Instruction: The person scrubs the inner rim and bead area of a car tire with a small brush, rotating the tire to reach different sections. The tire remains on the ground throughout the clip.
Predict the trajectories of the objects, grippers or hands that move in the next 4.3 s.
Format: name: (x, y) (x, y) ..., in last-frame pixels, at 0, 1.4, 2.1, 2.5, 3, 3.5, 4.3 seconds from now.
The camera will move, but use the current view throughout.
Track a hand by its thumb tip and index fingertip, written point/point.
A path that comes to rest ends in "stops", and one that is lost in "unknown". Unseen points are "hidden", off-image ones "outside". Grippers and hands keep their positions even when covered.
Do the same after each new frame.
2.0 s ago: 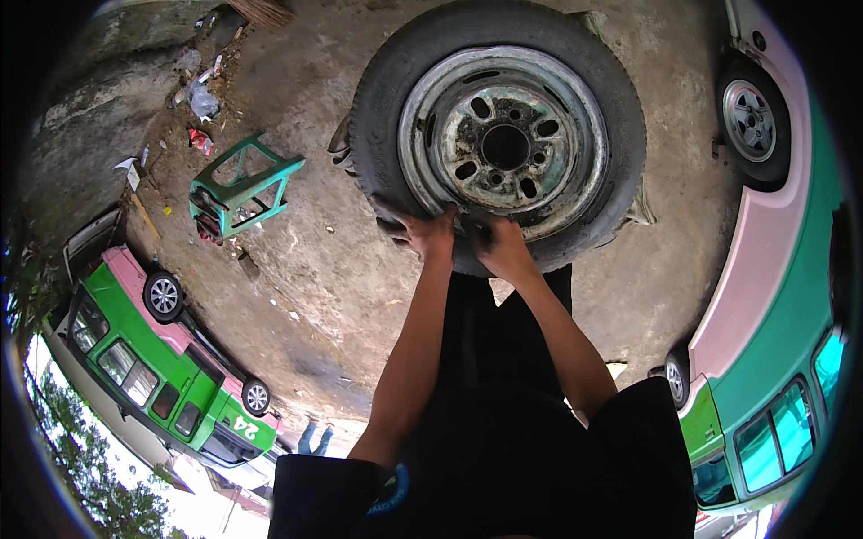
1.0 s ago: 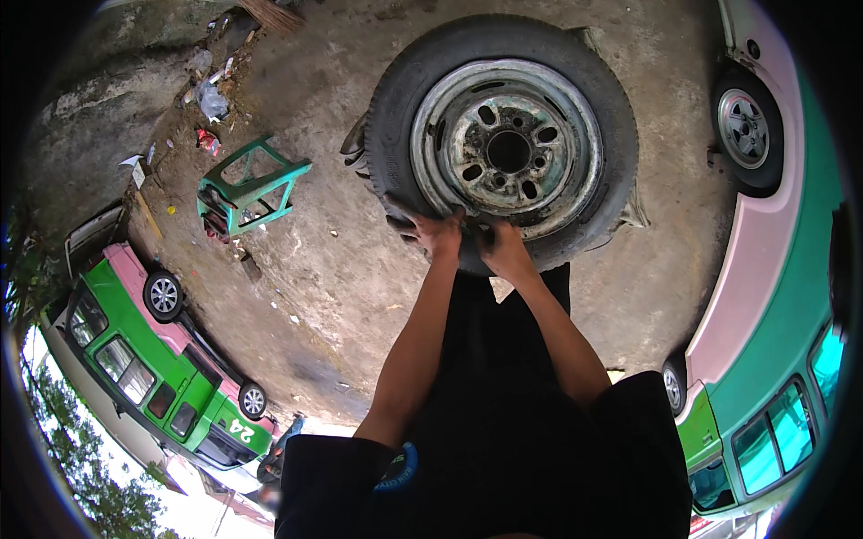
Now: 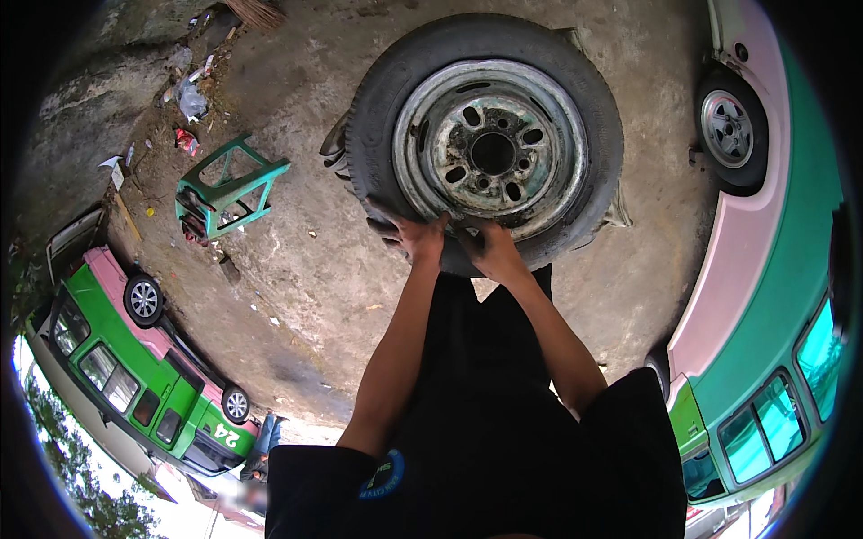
left hand: (449, 214)/(367, 206) (465, 206)/(381, 199) (460, 215)/(378, 204) stops
right hand: (462, 233)/(458, 221) (476, 227)/(467, 217) (475, 238)/(465, 227) (475, 241)/(464, 228) stops

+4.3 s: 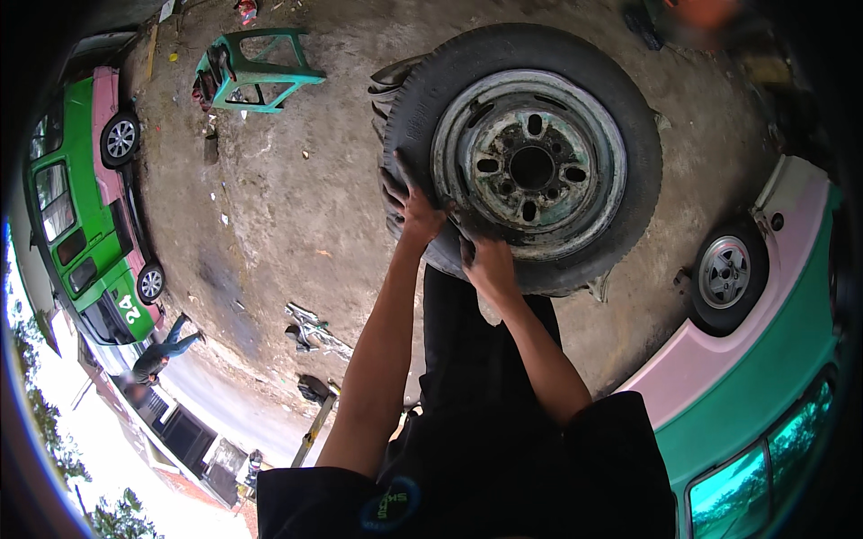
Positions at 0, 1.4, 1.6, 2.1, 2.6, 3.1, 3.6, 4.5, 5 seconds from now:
left hand: (458, 207)/(392, 158) (451, 205)/(421, 165) (449, 207)/(411, 166) (460, 205)/(391, 153) (457, 207)/(392, 154) (445, 195)/(421, 165) (447, 201)/(430, 167) (455, 212)/(388, 154) (459, 210)/(389, 152)

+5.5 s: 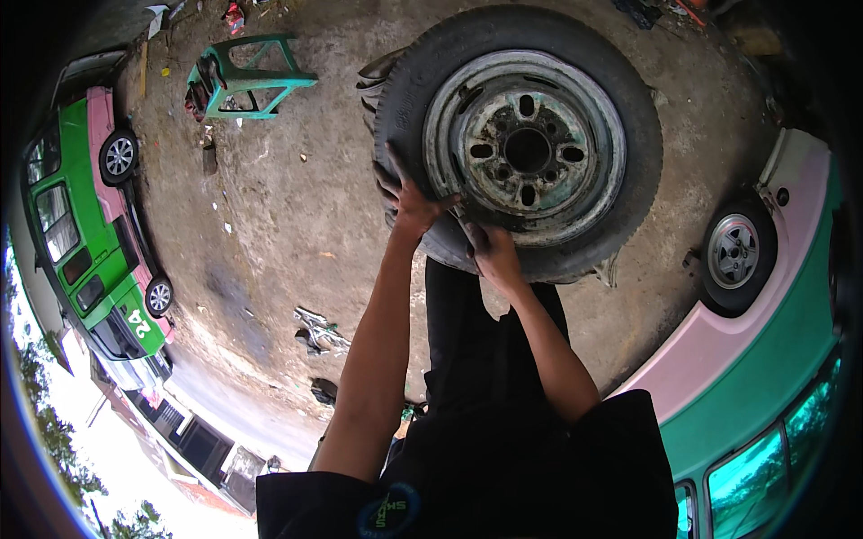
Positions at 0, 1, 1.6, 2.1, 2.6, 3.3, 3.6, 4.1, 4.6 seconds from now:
small scrubbing brush: (462, 220) (461, 206) (462, 214) (467, 199) (468, 195) (464, 188) stops
left hand: (460, 201)/(389, 149) (457, 196)/(382, 150) (445, 191)/(416, 166) (442, 186)/(416, 161) (430, 186)/(399, 143) (421, 196)/(452, 162) (430, 201)/(466, 167) (438, 196)/(463, 168) (433, 194)/(457, 168)
right hand: (468, 219)/(464, 218) (460, 211)/(455, 192) (469, 212)/(458, 202) (477, 212)/(467, 205) (466, 201)/(465, 178) (460, 197)/(464, 180) (454, 199)/(456, 182) (462, 196)/(465, 177) (460, 196)/(463, 177)

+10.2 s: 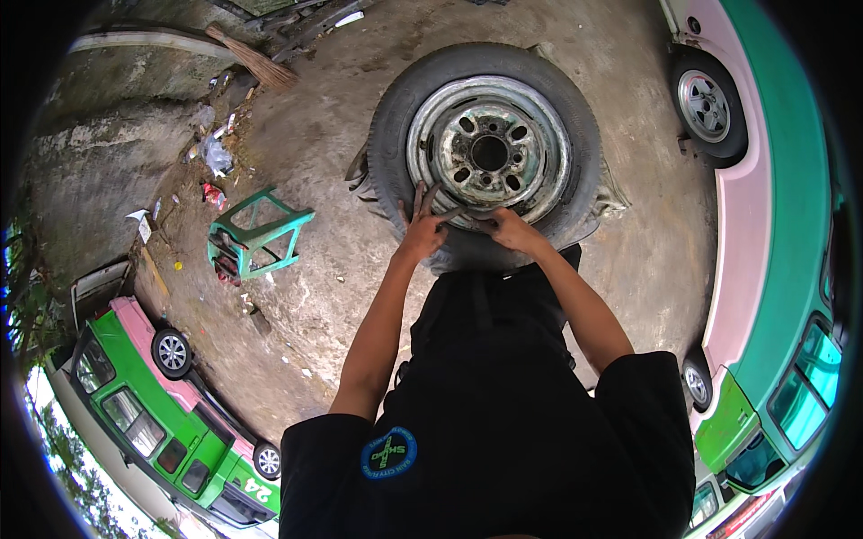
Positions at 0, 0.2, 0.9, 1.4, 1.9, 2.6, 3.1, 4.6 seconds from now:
small scrubbing brush: (480, 217) (469, 215) (475, 210) (459, 212) (459, 210) (467, 209) (476, 218) (470, 213)
left hand: (442, 233)/(458, 210) (443, 231)/(459, 208) (441, 232)/(447, 189) (440, 233)/(442, 187) (441, 233)/(436, 183) (441, 231)/(444, 188) (442, 232)/(448, 192) (444, 233)/(436, 180)
right hand: (474, 223)/(463, 207) (472, 222)/(463, 206) (471, 217)/(464, 199) (470, 224)/(471, 220) (472, 219)/(466, 212) (476, 223)/(463, 207) (484, 228)/(486, 222) (480, 226)/(463, 208)

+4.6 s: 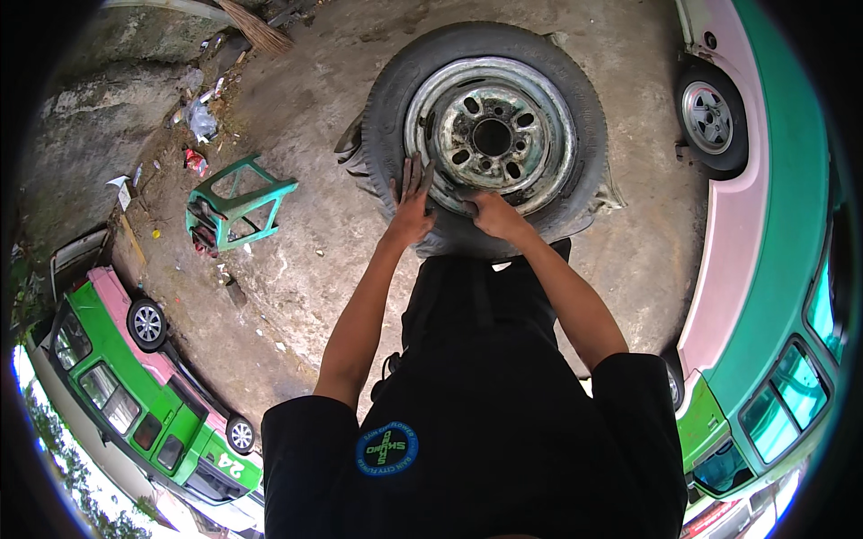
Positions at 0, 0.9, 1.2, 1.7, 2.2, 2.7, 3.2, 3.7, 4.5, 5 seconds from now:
left hand: (434, 215)/(432, 160) (436, 207)/(406, 164) (438, 209)/(412, 163) (442, 210)/(415, 164) stops
right hand: (473, 211)/(457, 191) (479, 211)/(478, 207) (472, 207)/(470, 203) (490, 218)/(488, 214) (472, 203)/(466, 188) (466, 205)/(456, 193) (468, 204)/(463, 194) (464, 201)/(459, 194) (477, 207)/(467, 188) (479, 208)/(468, 195)

